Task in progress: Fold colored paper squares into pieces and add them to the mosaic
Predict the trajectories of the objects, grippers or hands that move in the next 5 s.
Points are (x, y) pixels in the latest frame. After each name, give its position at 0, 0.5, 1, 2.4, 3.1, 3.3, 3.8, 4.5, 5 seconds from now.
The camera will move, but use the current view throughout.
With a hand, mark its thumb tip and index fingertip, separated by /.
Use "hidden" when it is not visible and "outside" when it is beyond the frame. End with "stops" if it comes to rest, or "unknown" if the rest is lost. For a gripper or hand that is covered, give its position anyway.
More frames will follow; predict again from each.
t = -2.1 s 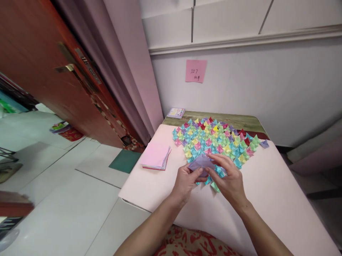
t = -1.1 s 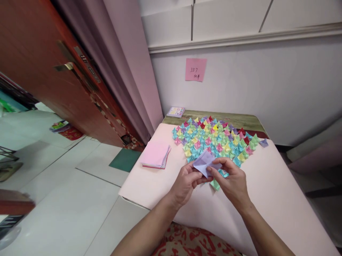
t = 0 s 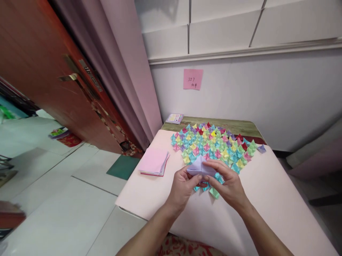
purple folded paper piece: (201, 167) (200, 172) (198, 170) (197, 170) (201, 172) (203, 177) (207, 182) stops
left hand: (204, 174)/(204, 169) (204, 175)/(204, 170) (202, 173)/(202, 174) (200, 171)/(197, 167) (200, 179)/(201, 167) (202, 182)/(203, 169) (203, 186)/(209, 171) (200, 182)/(205, 170) (202, 186)/(209, 169)
right hand: (206, 176)/(203, 164) (206, 175)/(202, 167) (206, 172)/(204, 173) (211, 175)/(207, 174) (205, 176)/(205, 174) (206, 178)/(206, 178) (210, 183)/(207, 181) (212, 182)/(206, 182) (209, 182)/(208, 186)

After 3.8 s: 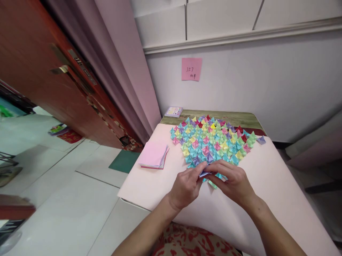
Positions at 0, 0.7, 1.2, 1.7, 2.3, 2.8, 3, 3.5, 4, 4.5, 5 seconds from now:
purple folded paper piece: (205, 174) (204, 170) (205, 171) (206, 171) (203, 158) (201, 161) (202, 160) (207, 162) (205, 166) (204, 165) (205, 168)
left hand: (201, 177)/(207, 163) (198, 173)/(203, 162) (201, 178)/(206, 161) (205, 175)/(204, 173) (206, 163)/(203, 160) (208, 166)/(206, 165) (208, 166)/(207, 166) (208, 169)/(210, 169) (208, 169)/(204, 165) (205, 168)/(203, 168) (204, 166)/(201, 166)
right hand: (208, 174)/(205, 173) (210, 173)/(204, 173) (207, 174)/(205, 178) (209, 175)/(208, 177) (207, 162)/(208, 166) (206, 164)/(205, 159) (209, 167)/(204, 164) (209, 169)/(207, 164) (210, 169)/(207, 169) (207, 167)/(205, 168) (206, 173)/(203, 167)

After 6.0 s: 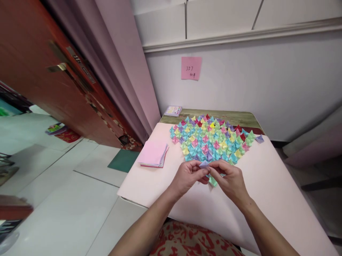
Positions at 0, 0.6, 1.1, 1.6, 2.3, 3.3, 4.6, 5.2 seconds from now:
purple folded paper piece: (205, 165) (202, 167) (205, 166) (208, 167) (206, 168) (200, 167) (195, 174) (185, 178)
left hand: (209, 169)/(208, 170) (208, 168)/(206, 170) (208, 171)/(206, 166) (208, 174)/(204, 154) (205, 174)/(209, 169) (201, 164)/(201, 167) (193, 168)/(195, 166) (182, 172)/(186, 171)
right hand: (208, 169)/(207, 170) (210, 172)/(204, 170) (208, 172)/(205, 162) (211, 173)/(206, 161) (210, 171)/(205, 168) (211, 165)/(208, 162) (204, 180)/(200, 177) (187, 186)/(186, 187)

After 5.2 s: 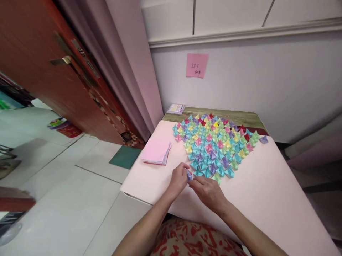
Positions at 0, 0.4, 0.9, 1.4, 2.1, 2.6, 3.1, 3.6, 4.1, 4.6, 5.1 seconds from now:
purple folded paper piece: (190, 176) (188, 175) (231, 161) (182, 149) (179, 145) stops
left hand: (187, 170)/(190, 169) (186, 168)/(188, 167) (176, 170)/(175, 166) (175, 172)/(176, 167) (174, 173)/(175, 168) (175, 174)/(176, 170) (164, 156)/(160, 152) (164, 158)/(160, 153) (163, 155)/(158, 152) (162, 156)/(157, 152) (148, 151)/(151, 153)
right hand: (192, 183)/(190, 184) (191, 181)/(190, 183) (237, 170)/(235, 169) (186, 152)/(186, 154) (180, 148)/(181, 150) (180, 178)/(181, 181) (188, 194)/(188, 198) stops

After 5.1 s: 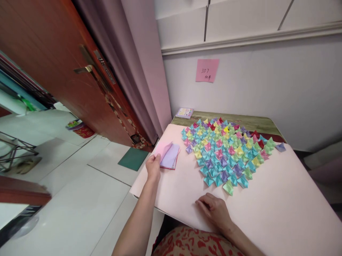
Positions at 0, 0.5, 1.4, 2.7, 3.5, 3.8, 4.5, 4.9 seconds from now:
pink paper square: (163, 149) (206, 175) (201, 173) (205, 174) (206, 172) (206, 168) (211, 174) (213, 175)
left hand: (159, 154)/(161, 156) (196, 191)/(206, 189) (189, 162)/(204, 162) (183, 160)/(206, 168) (210, 175)/(209, 174) (208, 172)/(210, 172) (204, 167)/(205, 168) (208, 169)/(211, 174)
right hand: (200, 201)/(200, 205) (226, 171)/(203, 170) (211, 180)/(211, 167) (220, 167)/(221, 169) (222, 181)/(216, 178) (220, 179)/(221, 180) (218, 180)/(216, 183) (217, 179)/(217, 181)

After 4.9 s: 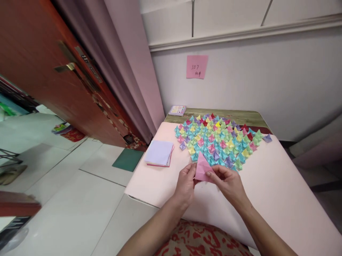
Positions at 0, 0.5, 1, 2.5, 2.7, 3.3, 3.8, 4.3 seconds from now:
pink paper square: (203, 169) (204, 169) (201, 170) (202, 174) (207, 179) (205, 175) (207, 176) (202, 168)
left hand: (198, 164)/(201, 168) (202, 172)/(202, 172) (198, 171)/(199, 172) (201, 175)/(202, 175) (201, 177)/(204, 177) (202, 178)/(204, 176) (203, 185)/(209, 176) (203, 175)/(207, 176)
right hand: (207, 172)/(207, 174) (209, 179)/(212, 162) (206, 193)/(212, 177) (209, 185)/(203, 176) (208, 189)/(206, 179) (203, 185)/(203, 180) (207, 180)/(206, 180) (208, 175)/(208, 165)

